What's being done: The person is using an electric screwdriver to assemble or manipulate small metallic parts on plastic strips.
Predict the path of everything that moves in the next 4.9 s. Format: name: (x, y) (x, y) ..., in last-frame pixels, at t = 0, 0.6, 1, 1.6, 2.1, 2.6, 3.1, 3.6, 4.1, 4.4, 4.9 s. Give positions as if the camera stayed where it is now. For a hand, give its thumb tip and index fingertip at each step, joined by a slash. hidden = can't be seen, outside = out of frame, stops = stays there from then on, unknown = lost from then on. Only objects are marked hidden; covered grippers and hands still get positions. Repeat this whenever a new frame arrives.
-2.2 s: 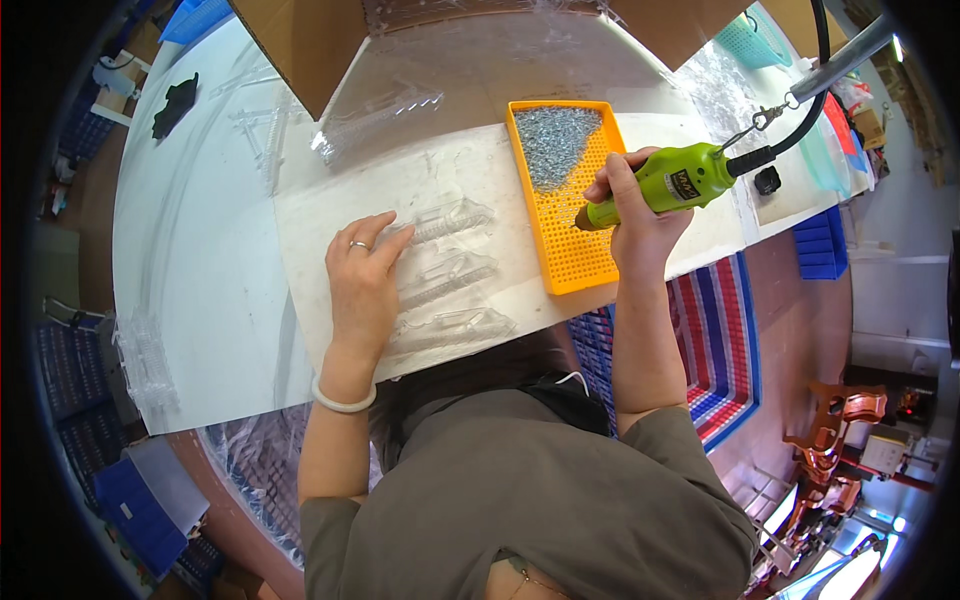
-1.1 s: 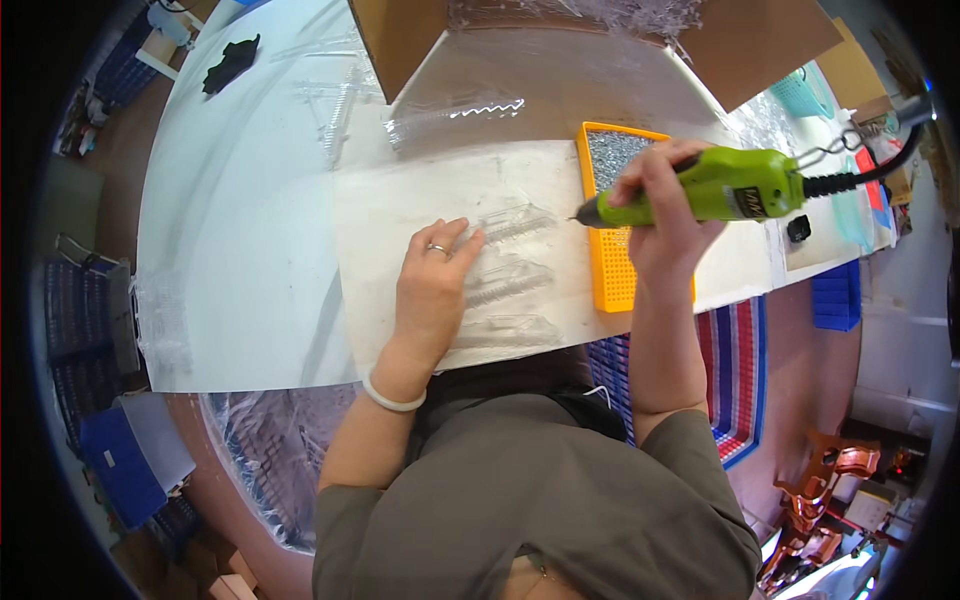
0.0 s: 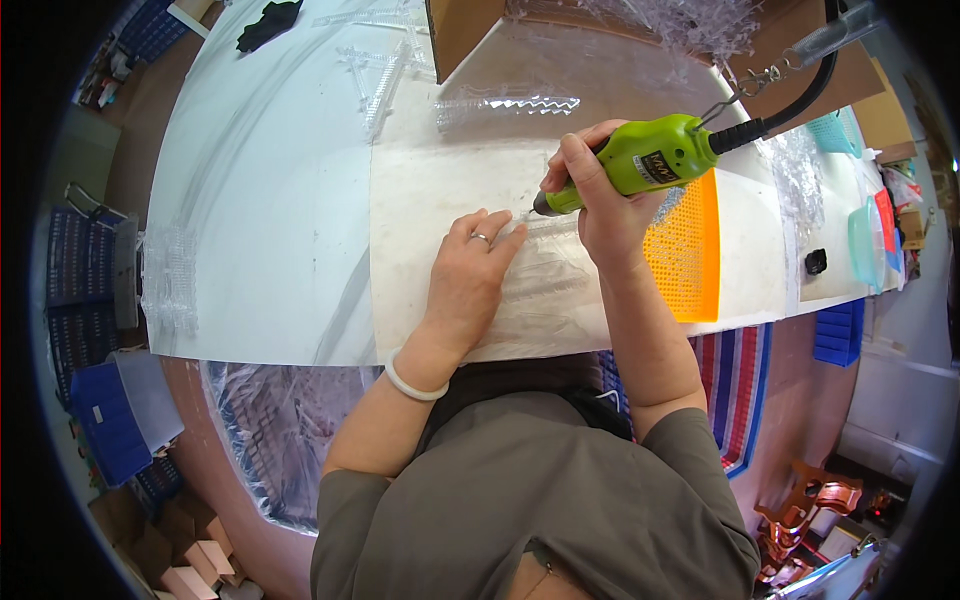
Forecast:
green electric screwdriver: (633, 163) (606, 152) (754, 219) (739, 257) (735, 259) (770, 252) (590, 150) (573, 146) (566, 148) (557, 147) (626, 159)
right hand: (566, 145)/(578, 147) (529, 148)/(545, 147) (713, 184)/(724, 187) (696, 225)/(706, 228) (690, 231)/(702, 232) (728, 214)/(738, 217) (506, 144)/(523, 143) (493, 142)/(509, 142) (486, 146)/(500, 146) (476, 151)/(493, 150) (556, 142)/(568, 139)

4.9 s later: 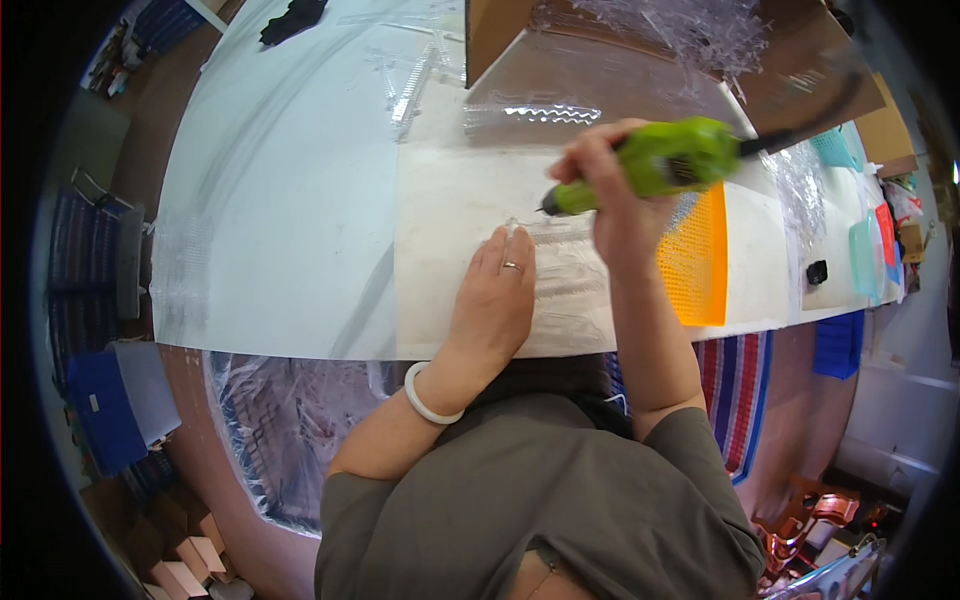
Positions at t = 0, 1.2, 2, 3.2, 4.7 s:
green electric screwdriver: (650, 165) (745, 258) (744, 248) (707, 224) (760, 288)
clear plastic strip: (540, 234) (538, 194) stops
clear plastic strip: (543, 283) (543, 283) (554, 269) (553, 270) (558, 263)
left hand: (525, 279)/(526, 242) (571, 345)/(591, 321) (531, 304)/(557, 272) (530, 304)/(559, 271) (543, 300)/(558, 269)
right hand: (586, 146)/(597, 144) (708, 229)/(716, 232) (688, 221)/(704, 217) (655, 199)/(665, 198) (726, 255)/(734, 257)

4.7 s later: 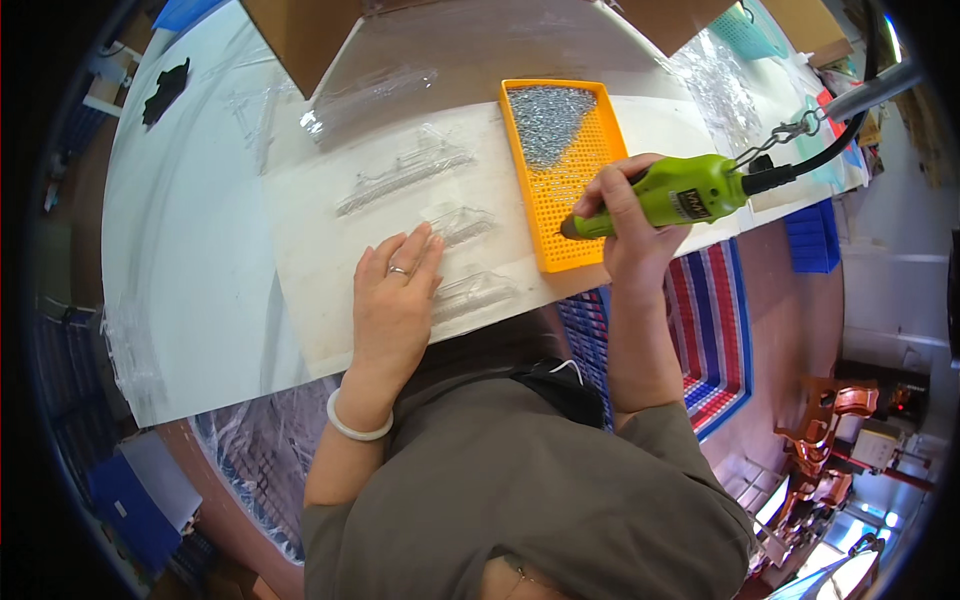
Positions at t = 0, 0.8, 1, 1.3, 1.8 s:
green electric screwdriver: (663, 196) (640, 191) (640, 193) (636, 187) (645, 177)
left hand: (432, 281)/(436, 245) (430, 282)/(436, 245) (432, 283)/(437, 246) (432, 280)/(434, 246) (449, 294)/(437, 254)
right hand: (604, 171)/(617, 170) (570, 171)/(583, 174) (573, 173)/(585, 170) (571, 172)/(584, 171) (578, 155)/(603, 143)

